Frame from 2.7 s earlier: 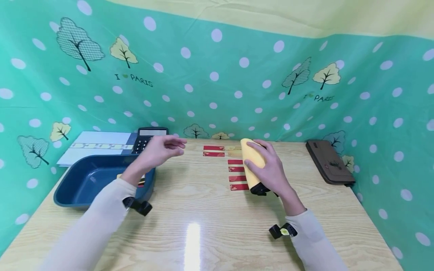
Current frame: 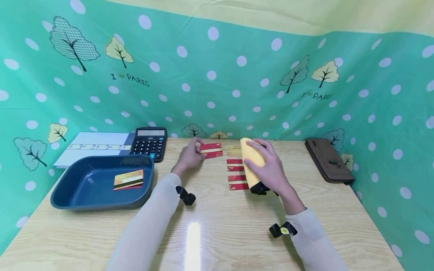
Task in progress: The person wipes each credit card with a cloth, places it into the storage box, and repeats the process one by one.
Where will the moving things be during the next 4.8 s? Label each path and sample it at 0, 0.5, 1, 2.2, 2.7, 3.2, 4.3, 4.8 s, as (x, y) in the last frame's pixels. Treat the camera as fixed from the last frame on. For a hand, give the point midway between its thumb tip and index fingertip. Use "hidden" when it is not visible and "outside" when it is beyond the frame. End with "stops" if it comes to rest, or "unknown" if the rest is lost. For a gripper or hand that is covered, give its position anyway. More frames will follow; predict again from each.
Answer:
yellow and black cloth: (254, 166) (253, 166) (249, 167) (240, 172) (238, 172) (234, 175) (230, 178) (242, 169)
red credit card with gold stripe: (212, 151) (215, 147) (213, 152) (215, 158) (217, 159) (216, 159) (212, 161) (217, 157)
left hand: (201, 150) (205, 149) (199, 153) (201, 157) (203, 157) (207, 157) (208, 161) (204, 156)
right hand: (244, 152) (243, 152) (239, 154) (230, 160) (228, 161) (223, 164) (219, 167) (232, 157)

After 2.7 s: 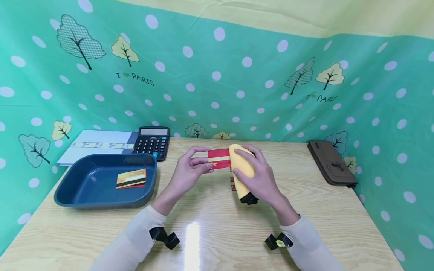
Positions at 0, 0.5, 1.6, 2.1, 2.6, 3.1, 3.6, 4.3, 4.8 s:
yellow and black cloth: (242, 173) (237, 176) (233, 178) (246, 170) (249, 169) stops
red credit card with gold stripe: (221, 159) (220, 159) (217, 161) (221, 157) (220, 155) (219, 156) (215, 150) (211, 150) (214, 153)
left hand: (207, 157) (211, 157) (212, 161) (207, 156) (203, 153) (205, 156) (201, 152) stops
right hand: (232, 162) (227, 164) (223, 167) (236, 158) (240, 156) stops

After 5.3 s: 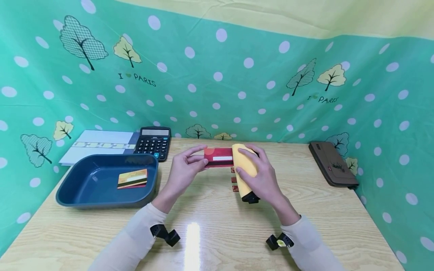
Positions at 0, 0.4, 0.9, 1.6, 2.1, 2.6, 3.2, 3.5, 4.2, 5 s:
yellow and black cloth: (245, 173) (242, 174) (237, 178) (232, 182) (235, 180) (246, 173) (252, 170) stops
red credit card with gold stripe: (219, 157) (219, 158) (218, 160) (215, 164) (218, 164) (222, 160) (185, 152) (160, 154) (131, 167) (134, 172)
left hand: (204, 154) (206, 155) (209, 158) (213, 161) (212, 161) (207, 157) (167, 147) (139, 149) (110, 162) (115, 166)
right hand: (235, 160) (233, 162) (227, 166) (221, 171) (224, 167) (237, 160) (244, 156) stops

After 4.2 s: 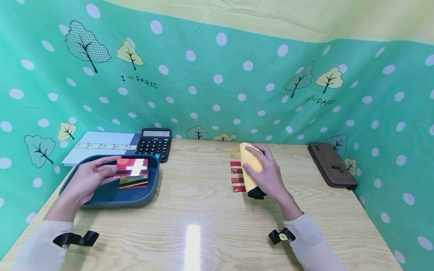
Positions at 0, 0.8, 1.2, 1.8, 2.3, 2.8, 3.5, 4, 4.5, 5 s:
yellow and black cloth: (252, 171) (252, 170) (257, 168) (280, 160) (284, 160) (283, 160) (281, 161) (277, 161) (262, 165) (247, 172)
red credit card with gold stripe: (132, 167) (135, 172) (136, 176) stops
red credit card with gold stripe: (238, 184) (238, 184) (238, 184) (238, 184) (238, 184) (245, 183) (244, 188) (234, 177) (215, 165) (216, 163)
left hand: (112, 163) (117, 166) (133, 160) (207, 172) (230, 182) (234, 185) (232, 189) (222, 176) (204, 164) (204, 161)
right hand: (243, 157) (244, 157) (248, 155) (273, 145) (276, 145) (276, 145) (274, 146) (270, 147) (254, 152) (238, 160)

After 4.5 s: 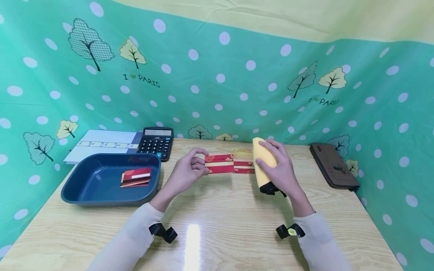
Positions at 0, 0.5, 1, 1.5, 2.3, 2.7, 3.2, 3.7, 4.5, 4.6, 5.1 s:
yellow and black cloth: (264, 165) (249, 172) (240, 176) (233, 179) (233, 179) (244, 173) (250, 170) stops
left hand: (206, 163) (205, 161) (208, 159) (211, 160) (211, 161) (209, 160) (202, 158) (202, 158) (202, 157) (201, 158) (201, 154)
right hand: (257, 152) (240, 159) (230, 165) (223, 168) (223, 168) (234, 160) (242, 157) stops

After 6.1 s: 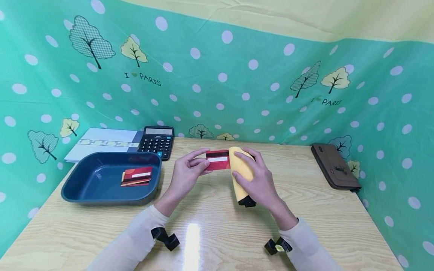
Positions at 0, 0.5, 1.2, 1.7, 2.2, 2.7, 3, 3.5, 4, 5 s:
yellow and black cloth: (241, 176) (236, 180) (230, 184) (242, 176) (252, 171) (253, 169) (253, 169) (255, 169) (256, 169) (260, 168)
red credit card with gold stripe: (219, 160) (217, 163) (215, 167) (221, 163) (222, 160) (193, 152) (164, 155) (141, 162) (137, 168) (143, 173)
left hand: (206, 156) (210, 160) (213, 163) (210, 160) (204, 156) (174, 147) (145, 149) (121, 156) (121, 163) (142, 158)
right hand: (232, 164) (225, 169) (218, 174) (232, 164) (243, 158) (244, 156) (245, 156) (246, 155) (247, 155) (252, 154)

